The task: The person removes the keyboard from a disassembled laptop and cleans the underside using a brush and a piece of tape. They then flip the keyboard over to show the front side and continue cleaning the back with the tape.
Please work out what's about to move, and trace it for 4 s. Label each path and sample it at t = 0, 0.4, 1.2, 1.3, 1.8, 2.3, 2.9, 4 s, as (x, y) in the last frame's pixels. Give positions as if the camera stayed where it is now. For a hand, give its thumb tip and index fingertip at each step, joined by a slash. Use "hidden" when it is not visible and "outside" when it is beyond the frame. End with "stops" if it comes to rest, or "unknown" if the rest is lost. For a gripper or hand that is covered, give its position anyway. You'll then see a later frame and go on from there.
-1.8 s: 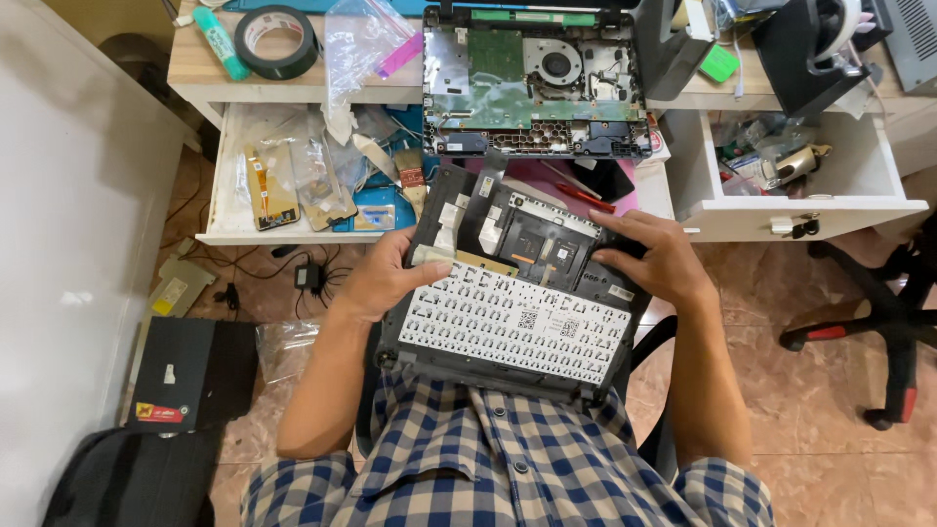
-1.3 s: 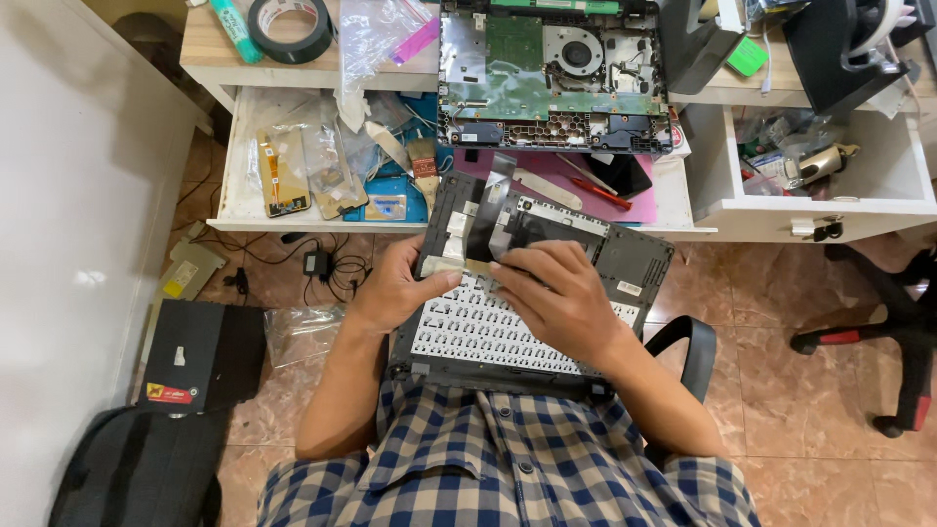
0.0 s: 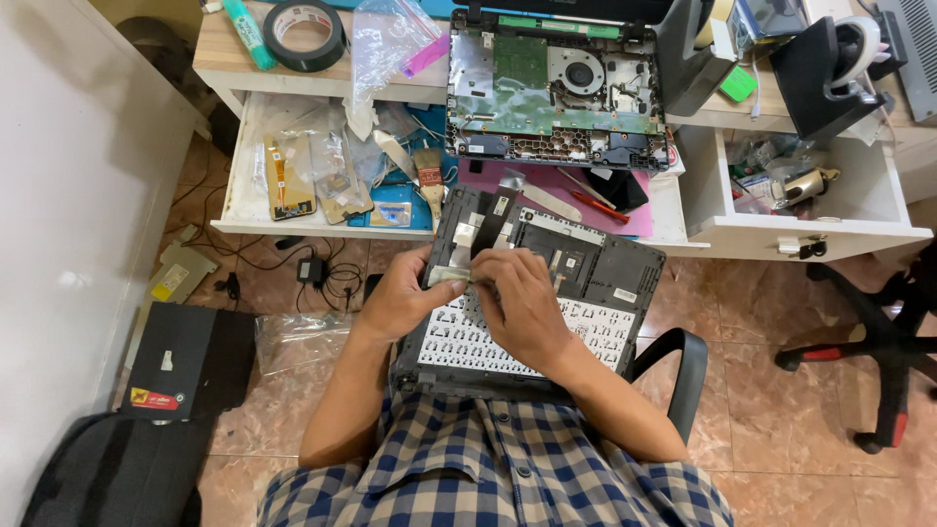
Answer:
laptop keyboard top case: (529, 300) (526, 301) (525, 301) (524, 301) (523, 302) (525, 303) (524, 305) (546, 311)
strip of beige masking tape: hidden hidden hidden hidden hidden (488, 280) (492, 281) (506, 307)
left hand: (466, 291)/(469, 277) (467, 288)/(468, 274) (466, 293)/(462, 284) (464, 291)/(463, 282) (467, 294)/(465, 281) (467, 295)/(466, 282) (465, 295)/(464, 283) (468, 321)/(468, 300)
right hand: (480, 292)/(473, 287) (478, 291)/(468, 283) (477, 288)/(466, 280) (478, 289)/(465, 278) (477, 288)/(466, 271) (480, 291)/(479, 269) (494, 297)/(495, 261) (572, 295)/(608, 246)

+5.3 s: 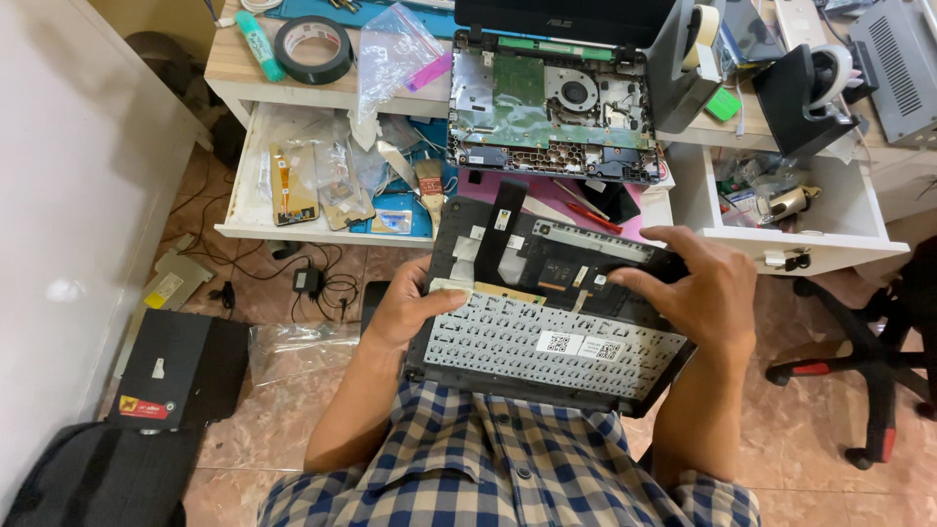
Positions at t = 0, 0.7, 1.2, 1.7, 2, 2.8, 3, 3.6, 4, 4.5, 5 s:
laptop keyboard top case: (553, 307) (591, 277) (581, 291) (578, 293) (579, 295) (583, 312) (579, 306) (574, 302) (574, 291) (578, 279) (564, 268)
left hand: (471, 303)/(470, 285) (443, 272)/(431, 263) (431, 284)/(424, 276) (429, 286)/(422, 280) (430, 281)/(424, 285) (437, 296)/(429, 293) (434, 293)/(427, 286) (441, 290)/(429, 285) (437, 280)/(430, 277) (453, 271)/(444, 264) (473, 290)/(433, 236)
right hand: (616, 285)/(646, 239) (669, 344)/(701, 314) (727, 380)/(693, 349) (713, 384)/(685, 353) (707, 373)/(685, 359) (727, 393)/(693, 379) (713, 385)/(686, 372) (709, 374)/(683, 365) (699, 378)/(681, 349) (713, 321)/(709, 310) (630, 265)/(681, 227)

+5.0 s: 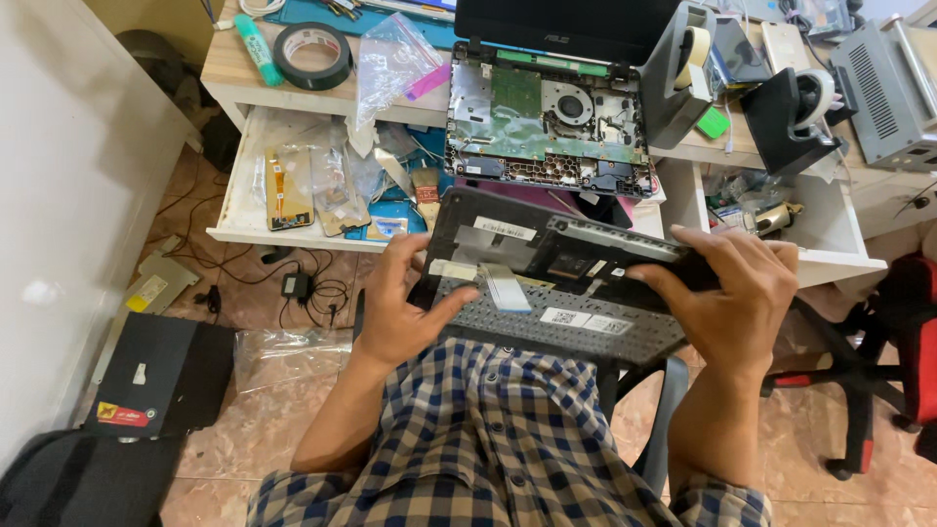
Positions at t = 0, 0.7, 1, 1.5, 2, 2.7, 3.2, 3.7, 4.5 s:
laptop keyboard top case: (564, 281) (555, 305) (553, 308) (533, 324) (534, 317) (532, 318) (531, 320) (534, 324) (528, 317)
strip of beige masking tape: hidden (520, 295) (524, 297) (502, 309) (487, 300) (491, 299) (496, 302) hidden hidden
left hand: (473, 302)/(434, 247) (476, 290)/(484, 297) (472, 288)/(477, 262) (468, 308)/(461, 266) (470, 302)/(469, 265) (473, 294)/(472, 281) (479, 295)/(474, 309) stops
right hand: (627, 279)/(677, 243) (616, 281)/(645, 241) (612, 282)/(640, 244) (585, 288)/(602, 257) (502, 319)/(499, 298) (503, 312)/(507, 269) (493, 321)/(488, 316) (482, 316)/(477, 320) (480, 312)/(477, 320)

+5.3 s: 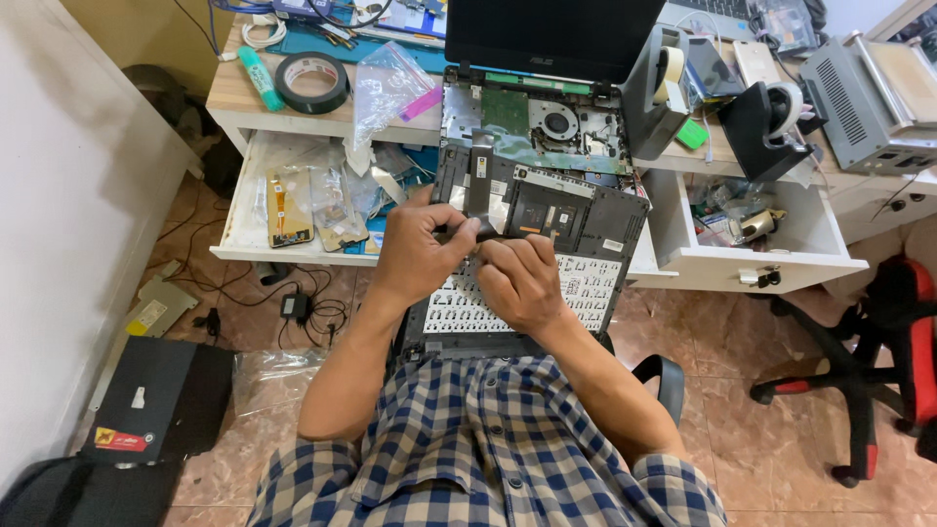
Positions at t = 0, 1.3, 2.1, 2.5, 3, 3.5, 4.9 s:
laptop keyboard top case: (523, 256) (497, 262) (480, 252) (400, 256) (338, 267) (517, 292) (548, 282)
strip of beige masking tape: hidden (474, 270) (484, 310) (564, 248) (501, 217) hidden hidden
left hand: (478, 228)/(477, 245) (460, 232)/(459, 257) (434, 230)/(430, 249) (334, 236)/(322, 252) (239, 259)/(235, 271) (415, 264)/(415, 217) (479, 298)/(476, 290)
right hand: (483, 262)/(485, 284) (487, 256)/(482, 265) (492, 302)/(484, 301) (572, 248)/(572, 243) (513, 244)/(505, 218) (628, 301)/(649, 261) (536, 282)/(526, 261)

